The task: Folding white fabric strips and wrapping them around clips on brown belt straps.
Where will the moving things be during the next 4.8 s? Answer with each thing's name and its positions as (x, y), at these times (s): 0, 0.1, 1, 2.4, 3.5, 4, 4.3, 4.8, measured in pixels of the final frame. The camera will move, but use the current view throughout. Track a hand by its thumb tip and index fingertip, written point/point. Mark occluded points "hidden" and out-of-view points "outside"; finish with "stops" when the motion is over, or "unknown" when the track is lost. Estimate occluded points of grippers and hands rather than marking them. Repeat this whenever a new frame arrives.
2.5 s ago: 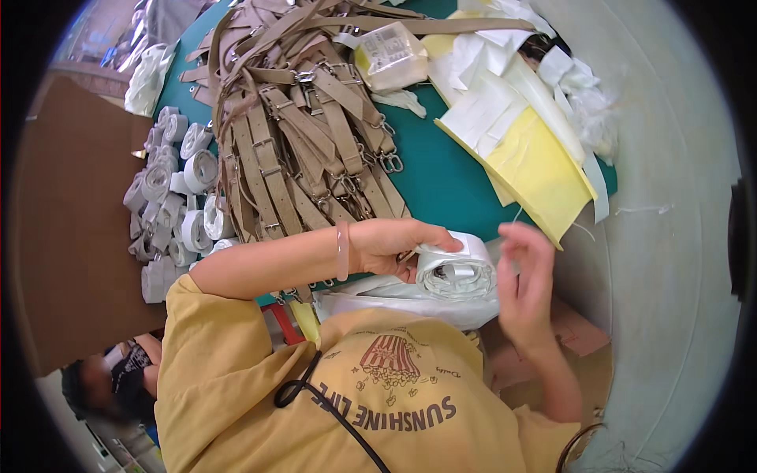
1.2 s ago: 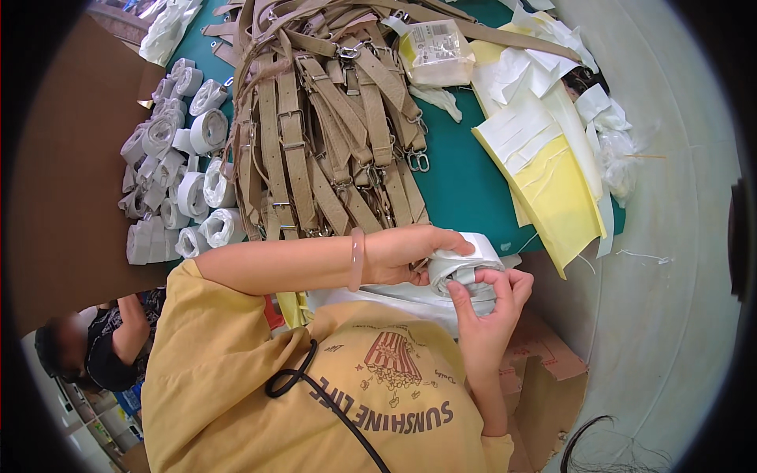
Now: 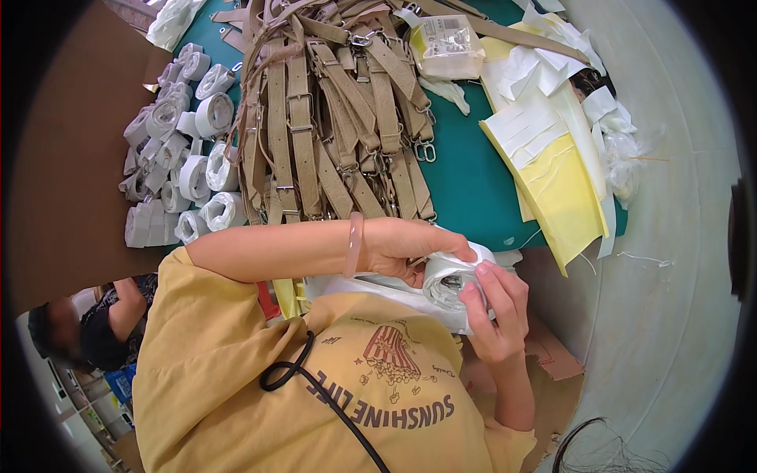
white-wrapped strap with metal clips: (457, 279) (456, 281) (473, 268) (473, 276) (198, 46) hidden hidden hidden
white-wrapped strap with metal clips: hidden hidden hidden hidden hidden (470, 269) (487, 272) (578, 362)
narrow white adhesive strip: hidden hidden (504, 291) (475, 276) hidden hidden hidden hidden
left hand: (472, 256)/(470, 266) (473, 259)/(471, 268) (484, 288)/(475, 276) (470, 318)/(475, 269) (210, 61)/(189, 50) (423, 326)/(440, 315) (437, 323)/(462, 303) (524, 336)/(520, 314)
right hand: (467, 290)/(472, 290) (468, 289)/(476, 289) (478, 280)/(491, 274) (487, 269)/(490, 256) (628, 188)/(628, 172) (519, 263)/(515, 275) (522, 255)/(515, 260) (578, 333)/(585, 322)

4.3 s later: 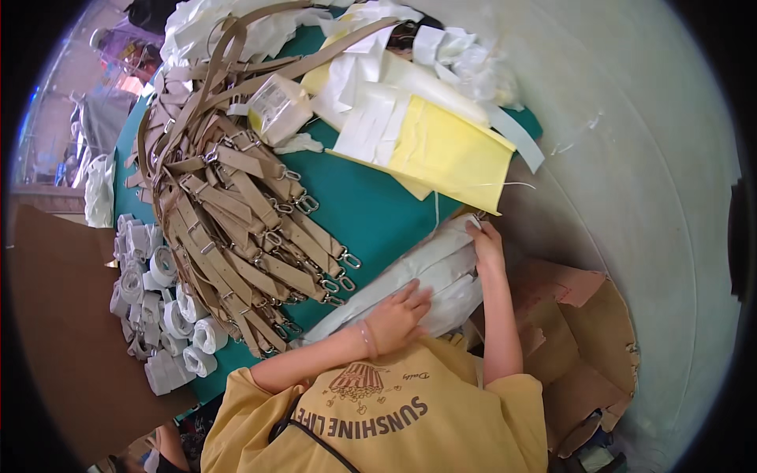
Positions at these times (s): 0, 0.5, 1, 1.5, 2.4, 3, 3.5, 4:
white-wrapped strap with metal clips: (426, 263) (530, 296) (542, 300) (512, 395) (549, 367) (520, 352) (574, 463) (578, 454)
left hand: (422, 331)/(432, 301) (486, 298)/(471, 281) (451, 306)/(450, 281) (482, 309)/(470, 322) (586, 281)/(556, 270) (555, 226)/(538, 216) (490, 327)/(505, 324) (493, 366)/(490, 333)
right hand: (469, 222)/(468, 231) (534, 260)/(540, 243) (576, 231)/(583, 208) (500, 307)/(513, 295) (470, 312)/(417, 324) (463, 350)/(408, 344) (647, 328)/(624, 287) (639, 281)/(711, 265)

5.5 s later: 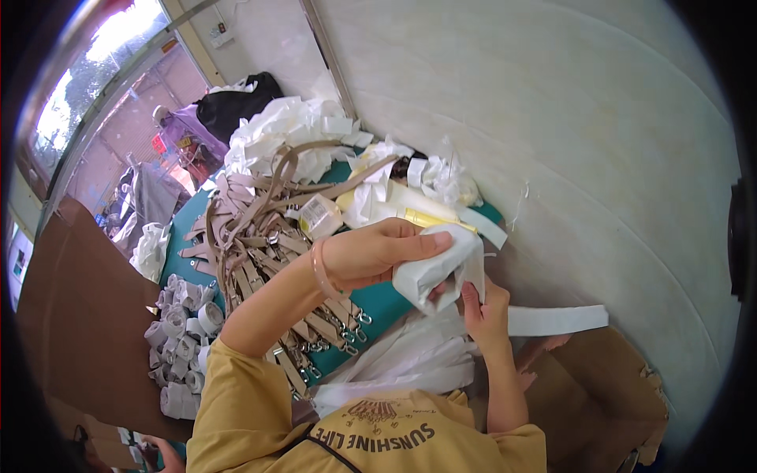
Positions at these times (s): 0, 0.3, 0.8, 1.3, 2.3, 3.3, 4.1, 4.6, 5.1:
white-wrapped strap with metal clips: (440, 272) (459, 226) (465, 222) (448, 219) (468, 314) (474, 309) (457, 272) (452, 286) (443, 291)
left hand: (445, 235)/(452, 273) (461, 209)/(481, 213) (469, 214)/(478, 193) (442, 198)/(453, 201) (465, 317)/(482, 311) (462, 297)/(480, 308) (437, 308)/(448, 261) (451, 319)/(448, 287) (434, 316)/(439, 308)
right hand: (456, 287)/(457, 272) (452, 294)/(433, 300) (463, 323)/(446, 329) (446, 326)/(438, 326) (508, 283)/(473, 242) (522, 280)/(504, 257) (476, 295)/(450, 308) (473, 284)/(470, 284) (472, 267)/(463, 262)

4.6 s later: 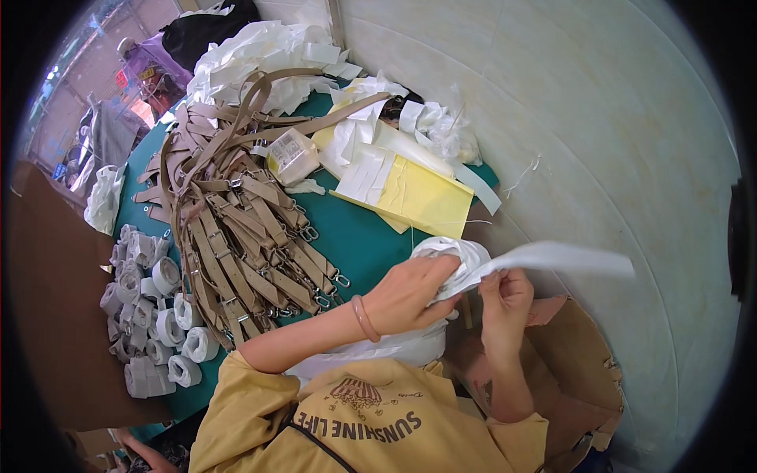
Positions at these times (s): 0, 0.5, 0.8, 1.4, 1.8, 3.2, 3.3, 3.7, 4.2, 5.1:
white-wrapped strap with metal clips: (459, 263) (452, 271) (437, 279) (379, 266) (338, 130) (363, 130) (365, 130) (364, 130) (359, 115) (372, 163)
narrow white adhesive strip: hidden hidden hidden hidden hidden (396, 186) (404, 197) (417, 178) (453, 140) (403, 178)
left hand: (452, 300)/(455, 265) (436, 297)/(445, 289) (419, 298)/(432, 300) (374, 283)/(391, 271) (344, 157)/(338, 137) (381, 147)/(373, 134) (381, 147)/(373, 134) (381, 148)/(373, 134) (376, 122)/(368, 113) (361, 186)/(374, 169)
right hand: (485, 266)/(478, 262) (492, 249)/(479, 240) (441, 253)/(435, 238) (377, 285)/(385, 265) (389, 179)/(390, 168) (409, 170)/(406, 177) (416, 175)/(403, 180) (409, 175)/(401, 177) (472, 126)/(433, 142) (381, 177)/(390, 177)

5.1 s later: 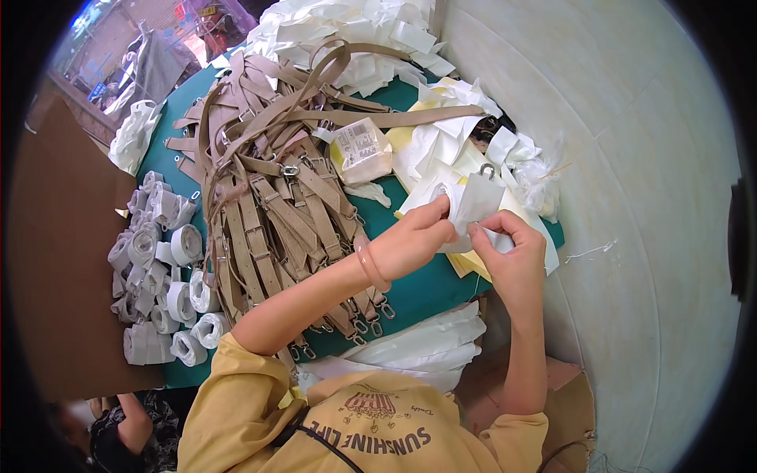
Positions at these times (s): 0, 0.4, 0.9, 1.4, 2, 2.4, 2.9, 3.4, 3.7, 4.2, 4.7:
white-wrapped strap with metal clips: (466, 208) (464, 208) (447, 201) (437, 228) (444, 239) (419, 246) (441, 247) (459, 259) (433, 283) (431, 289) (442, 296)
narrow white adhesive strip: (497, 240) (493, 239) (507, 220) (498, 253) (465, 193) (473, 204) (497, 228) (492, 242) (489, 273) hidden hidden
left hand: (448, 232)/(462, 210) (451, 235)/(459, 224) (439, 221)/(448, 199) (429, 263)/(434, 229) (437, 283)/(430, 230) (433, 289)/(426, 235) (443, 287)/(437, 236) (422, 291)/(441, 260) (407, 304)/(422, 279) (406, 273)/(423, 281) (417, 319)/(433, 289)
right hand: (474, 231)/(483, 232) (469, 230)/(476, 233) (488, 220)/(538, 207) (474, 255)/(486, 240) (470, 277)/(481, 257) (453, 283)/(459, 252) (449, 285)/(461, 259) (461, 279)/(470, 256) (446, 315)/(452, 287) (438, 322)/(435, 291) (469, 287)/(440, 281)

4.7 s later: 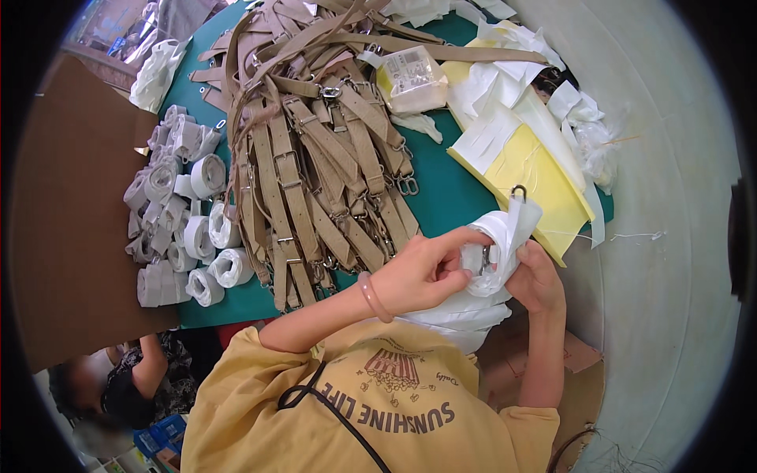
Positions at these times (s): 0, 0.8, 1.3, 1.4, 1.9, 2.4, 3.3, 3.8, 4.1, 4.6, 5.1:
white-wrapped strap with metal clips: (494, 251) (474, 243) (460, 282) (456, 291) (431, 336) (424, 343) (426, 335) (432, 329) (434, 321) (440, 313) (437, 313)
narrow white adhesive strip: hidden hidden (438, 310) (436, 292) (427, 350) (422, 355) (424, 326) (462, 351) (454, 330) (452, 314) (451, 312)
left hand: (464, 273)/(486, 240) (464, 263)/(464, 232) (407, 329)/(386, 342) (423, 241)/(424, 269) (430, 332)/(418, 318) (430, 333)/(421, 329) (433, 316)/(442, 326) (435, 329)/(439, 329) (429, 340)/(434, 329) (434, 342)/(442, 323) (432, 342)/(438, 317)
right hand: (524, 246)/(491, 233) (497, 244)/(473, 229) (478, 272)/(458, 272) (471, 279)/(451, 281) (433, 326)/(422, 329) (429, 324)/(434, 301) (441, 338)/(437, 333) (440, 339)/(444, 332) (440, 337)/(450, 330) (447, 328)/(465, 326) (440, 323)/(456, 317)

